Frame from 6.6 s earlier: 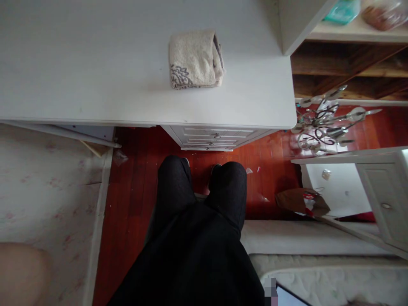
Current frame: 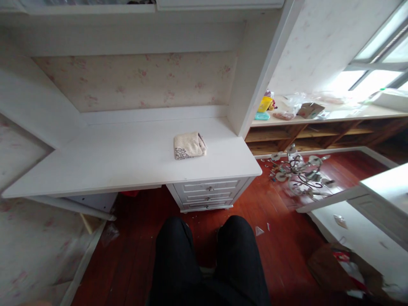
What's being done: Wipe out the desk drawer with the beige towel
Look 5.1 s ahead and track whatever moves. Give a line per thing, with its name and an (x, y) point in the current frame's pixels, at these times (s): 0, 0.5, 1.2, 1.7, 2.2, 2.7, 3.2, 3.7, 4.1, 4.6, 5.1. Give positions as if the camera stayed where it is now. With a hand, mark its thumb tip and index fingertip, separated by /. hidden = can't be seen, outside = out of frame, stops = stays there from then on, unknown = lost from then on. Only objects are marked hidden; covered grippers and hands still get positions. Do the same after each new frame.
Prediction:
beige towel with patterned corner: (189, 145) (189, 145) (189, 145) (189, 145) (189, 145) (189, 145) (189, 145) (189, 145) (189, 145) (189, 145) (193, 153)
wooden desk drawer with white front: (210, 187) (210, 187) (211, 187) (211, 188) (217, 198) (218, 217) (219, 224) (215, 221) (215, 222) (207, 221) (213, 219)

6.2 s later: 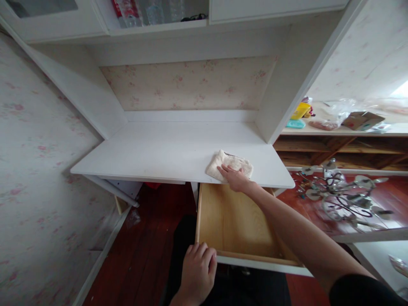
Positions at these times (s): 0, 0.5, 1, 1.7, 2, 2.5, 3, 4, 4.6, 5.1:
beige towel with patterned corner: (229, 167) (239, 189) (234, 208) (226, 236) (218, 233) (246, 238) (256, 238) (218, 216) (219, 198) (219, 196)
right hand: (233, 183)/(218, 167) (252, 209)/(228, 196) unknown

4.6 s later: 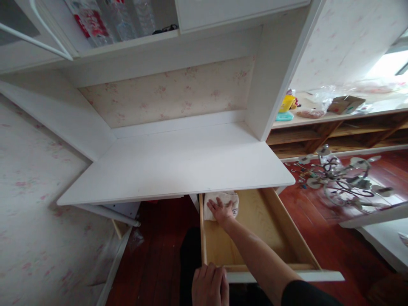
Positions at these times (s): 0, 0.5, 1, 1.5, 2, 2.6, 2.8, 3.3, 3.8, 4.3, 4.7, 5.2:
beige towel with patterned corner: (221, 206) (221, 203) (232, 201) (249, 204) (253, 210) (253, 210) (254, 211) (264, 235) (261, 243) (236, 235) (222, 230) (220, 202)
left hand: (219, 272)/(224, 275) (219, 271)/(224, 276) (219, 272)/(223, 274) (298, 282)/(303, 261) (325, 283)/(336, 287) (250, 262)/(259, 268) (229, 254)/(231, 264) (229, 261)/(228, 275) (231, 265)/(230, 277) (231, 268)/(230, 278) (229, 265)/(229, 276) (229, 268)/(229, 279)
right hand: (218, 212)/(206, 205) (218, 208)/(206, 201) (234, 206)/(220, 199) (250, 212)/(235, 203) (254, 221)/(239, 208) (258, 221)/(239, 207) (259, 225)/(239, 209) (276, 259)/(250, 236) (279, 257)/(252, 253) unknown

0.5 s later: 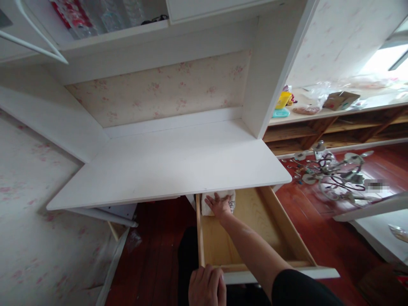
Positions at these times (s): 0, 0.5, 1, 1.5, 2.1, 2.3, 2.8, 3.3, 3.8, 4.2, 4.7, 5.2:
beige towel with patterned corner: (218, 202) (229, 200) (247, 203) (250, 209) (250, 208) (251, 210) (261, 234) (258, 243) (234, 235) (219, 230) (217, 201) (231, 199)
left hand: (217, 274)/(221, 278) (216, 275)/(221, 276) (296, 286)/(301, 264) (324, 287)/(334, 290) (247, 264)/(256, 270) (226, 256)/(228, 266) (226, 263)/(225, 277) (228, 267)/(227, 278) (228, 270)/(228, 280) (226, 266)/(227, 278) (226, 270)/(227, 281) (223, 264)/(225, 274)
right hand: (215, 207)/(204, 201) (232, 205)/(218, 198) (247, 211)/(232, 202) (251, 219)/(236, 207) (255, 220)/(237, 206) (257, 224)/(236, 208) (273, 258)/(248, 235) (276, 256)/(250, 252) unknown

